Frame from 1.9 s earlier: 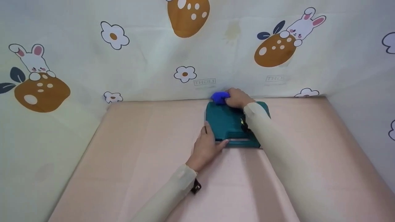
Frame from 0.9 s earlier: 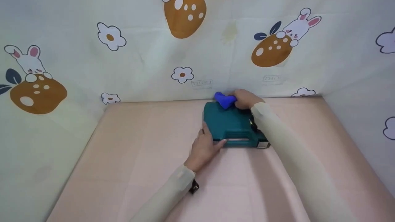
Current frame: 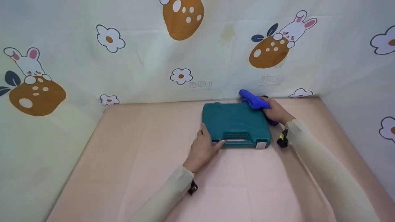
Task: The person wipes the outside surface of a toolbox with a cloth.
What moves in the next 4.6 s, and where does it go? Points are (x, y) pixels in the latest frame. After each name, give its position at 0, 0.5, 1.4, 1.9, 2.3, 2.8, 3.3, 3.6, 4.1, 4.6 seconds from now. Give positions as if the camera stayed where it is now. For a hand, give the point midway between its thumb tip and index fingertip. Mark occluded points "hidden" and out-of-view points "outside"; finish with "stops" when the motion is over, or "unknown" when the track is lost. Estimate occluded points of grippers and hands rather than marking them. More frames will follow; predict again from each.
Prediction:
blue cloth with black trim: (257, 103) (260, 105) (266, 112) (268, 117) (270, 121) (271, 124) (270, 128) stops
right hand: (258, 105) (261, 107) (264, 117) (266, 122) (268, 126) (268, 130) (269, 133) stops

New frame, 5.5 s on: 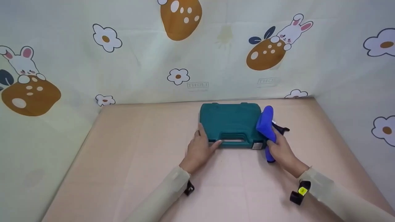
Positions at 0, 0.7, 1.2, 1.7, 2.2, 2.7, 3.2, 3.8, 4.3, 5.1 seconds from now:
blue cloth with black trim: (267, 129) (267, 127) (257, 124) (226, 145) (221, 147) (217, 147) (225, 148) (239, 147) (246, 147) (259, 147)
right hand: (267, 134) (266, 132) (258, 132) (223, 155) (213, 159) (207, 162) (217, 162) (231, 163) unknown

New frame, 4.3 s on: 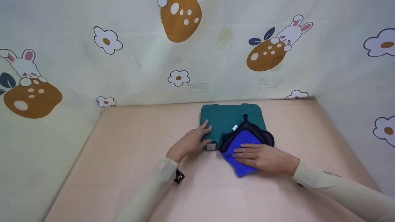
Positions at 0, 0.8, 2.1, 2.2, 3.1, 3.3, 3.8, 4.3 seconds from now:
blue cloth with black trim: (247, 148) (260, 148) (251, 118) (250, 116) (214, 106) (210, 107) (201, 109) (183, 105)

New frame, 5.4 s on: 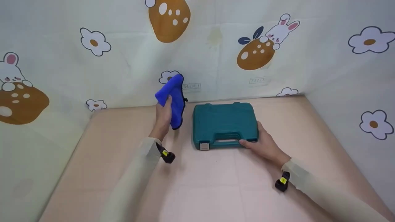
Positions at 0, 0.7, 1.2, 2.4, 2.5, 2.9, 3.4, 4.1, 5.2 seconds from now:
blue cloth with black trim: (173, 100) (192, 109) (190, 110) (188, 116) (187, 117) (187, 124) (187, 134) (190, 141) (185, 119)
left hand: (167, 97) (190, 108) (189, 113) (186, 118) (185, 120) (184, 129) (183, 139) (187, 145) (181, 119)

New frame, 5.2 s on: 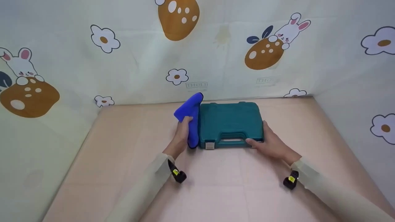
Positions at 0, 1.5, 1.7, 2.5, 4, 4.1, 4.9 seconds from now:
blue cloth with black trim: (191, 117) (245, 115) (256, 114) (272, 115) (284, 112) stops
left hand: (186, 117) (232, 123) (234, 137) (231, 148) (229, 120) (229, 116) (227, 119)
right hand: (253, 129) (245, 113) (258, 112) (276, 110) (283, 108) stops

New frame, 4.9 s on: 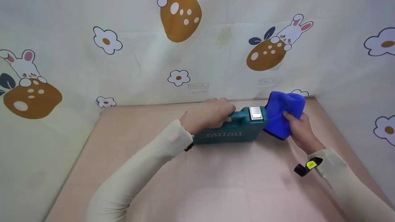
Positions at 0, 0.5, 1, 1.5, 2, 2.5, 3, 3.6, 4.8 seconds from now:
blue cloth with black trim: (283, 115) (282, 114) (281, 115) (280, 116) (278, 118) (277, 118) (275, 119) (265, 111) (224, 116)
teal plastic toolbox: (228, 126) (225, 125) (223, 119) (222, 125) (222, 135) (223, 138) stops
left hand: (229, 121) (227, 111) (224, 101) (222, 104) (222, 115) (223, 121) (223, 118) (232, 156) (230, 155)
right hand: (283, 110) (282, 110) (283, 110) (283, 111) (282, 112) (280, 113) (278, 114) (264, 108) (220, 120)

